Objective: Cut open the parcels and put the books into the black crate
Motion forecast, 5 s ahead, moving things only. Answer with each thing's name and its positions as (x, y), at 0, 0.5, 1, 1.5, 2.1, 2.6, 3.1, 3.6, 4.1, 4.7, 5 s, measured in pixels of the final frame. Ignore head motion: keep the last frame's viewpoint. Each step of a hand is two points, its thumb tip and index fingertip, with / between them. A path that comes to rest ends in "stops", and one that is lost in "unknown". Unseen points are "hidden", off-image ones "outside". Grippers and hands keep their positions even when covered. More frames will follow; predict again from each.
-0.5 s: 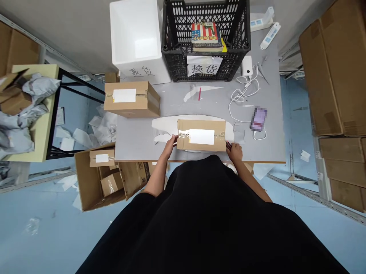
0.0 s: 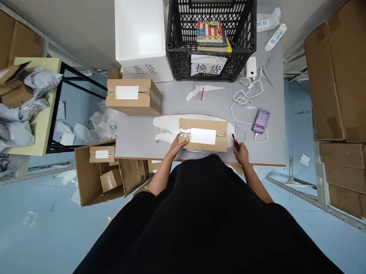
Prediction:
red and black utility knife: (236, 144) (202, 134) (190, 134) (191, 134) (198, 135) (218, 137) (240, 140) (248, 143) (240, 143) (241, 147) (241, 150)
left hand: (189, 140)/(186, 133) (187, 140)/(178, 124) (185, 140)/(183, 125) (185, 141)/(183, 125) (185, 141)/(183, 125) (185, 141)/(183, 125) (185, 141)/(183, 125) (191, 141)/(186, 126) (220, 152)/(215, 131) stops
right hand: (235, 148)/(236, 146) (210, 138)/(201, 130) (198, 136)/(188, 131) (198, 137)/(188, 131) (204, 138)/(194, 132) (225, 140)/(213, 134) (250, 143)/(233, 136) (245, 144)/(243, 133) (236, 142)/(234, 131) (237, 148)/(232, 137) (237, 152)/(231, 141)

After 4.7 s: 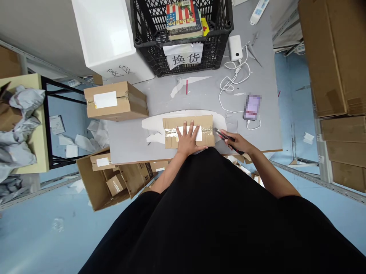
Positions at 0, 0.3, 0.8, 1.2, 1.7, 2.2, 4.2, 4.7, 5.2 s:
small taped cardboard parcel: (189, 132) (188, 132) (189, 131) (190, 132) (189, 130) (187, 129) (183, 126) (186, 130) (188, 130)
red and black utility knife: (228, 140) (228, 144) (229, 146) (220, 137) (213, 142) (213, 142) (213, 142) (213, 142) (219, 135)
left hand: (208, 148)/(200, 125) (208, 148)/(200, 125) (207, 146)/(200, 126) (156, 129)/(159, 125) unknown
right hand: (224, 141)/(219, 130) (224, 146)/(219, 135) (227, 144)/(227, 140) (222, 139)/(225, 137) unknown

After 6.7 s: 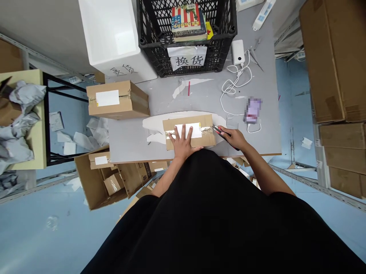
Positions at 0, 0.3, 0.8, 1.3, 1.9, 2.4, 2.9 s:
red and black utility knife: (224, 135) (222, 135) (223, 137) (224, 138) (225, 140) (226, 143) (230, 148)
right hand: (222, 133)/(218, 127) (223, 135)/(219, 129) (225, 137)/(220, 131) (224, 138)/(219, 133) (225, 140)/(220, 134) (224, 140)/(220, 134) (228, 144)/(226, 139)

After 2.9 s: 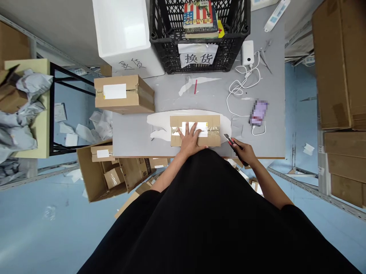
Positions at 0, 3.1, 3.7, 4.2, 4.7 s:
red and black utility knife: (235, 148) hidden (228, 151) (228, 151) (225, 144)
left hand: (208, 146)/(202, 132) (179, 138)/(183, 133) (171, 127)/(178, 133) (173, 120)/(179, 131) (177, 133)/(171, 121)
right hand: (233, 145)/(230, 139) (218, 141)/(214, 141) (216, 135)/(215, 138) (220, 122)/(217, 130) (224, 149)/(228, 144)

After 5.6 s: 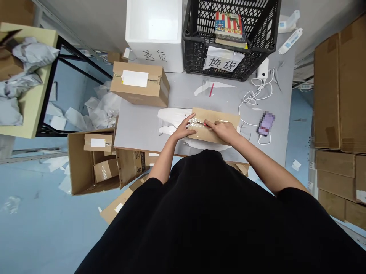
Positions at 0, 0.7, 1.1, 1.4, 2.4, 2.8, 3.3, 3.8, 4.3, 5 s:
red and black utility knife: (208, 125) (205, 124) (216, 125) (232, 129) (267, 141) (265, 138) (266, 141) (262, 150) (243, 142) (262, 138)
left hand: (197, 132)/(196, 114) (196, 132)/(196, 113) (197, 132)/(196, 114) (197, 132)/(196, 114) (202, 133)/(197, 116) (225, 144)/(219, 124) unknown
right hand: (214, 129)/(206, 121) (207, 127)/(197, 123) (217, 128)/(206, 124) (229, 133)/(218, 127) (251, 137)/(248, 128) (246, 135)/(242, 127) (245, 140)/(240, 132) (246, 149)/(240, 140) (235, 146)/(237, 147) (241, 106)/(232, 109)

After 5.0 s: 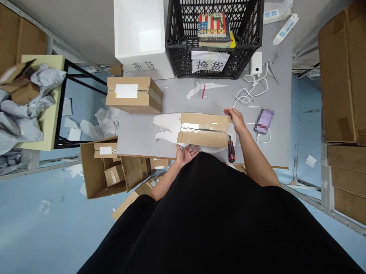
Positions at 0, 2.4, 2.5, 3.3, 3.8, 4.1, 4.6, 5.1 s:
red and black utility knife: (231, 149) (231, 149) (231, 149) (231, 146) (237, 136) stops
left hand: (177, 144)/(191, 143) (177, 128)/(180, 133) (176, 125)/(180, 130) (200, 138)/(191, 125) (214, 147)/(207, 129) (213, 146)/(207, 129) (213, 146)/(206, 126) (213, 146)/(206, 126)
right hand: (228, 107)/(222, 111) (225, 132)/(220, 129) (224, 137)/(220, 134) (228, 150)/(232, 147) (228, 138)/(231, 131) (229, 136)/(229, 127) (229, 139)/(229, 130) (231, 141)/(230, 132)

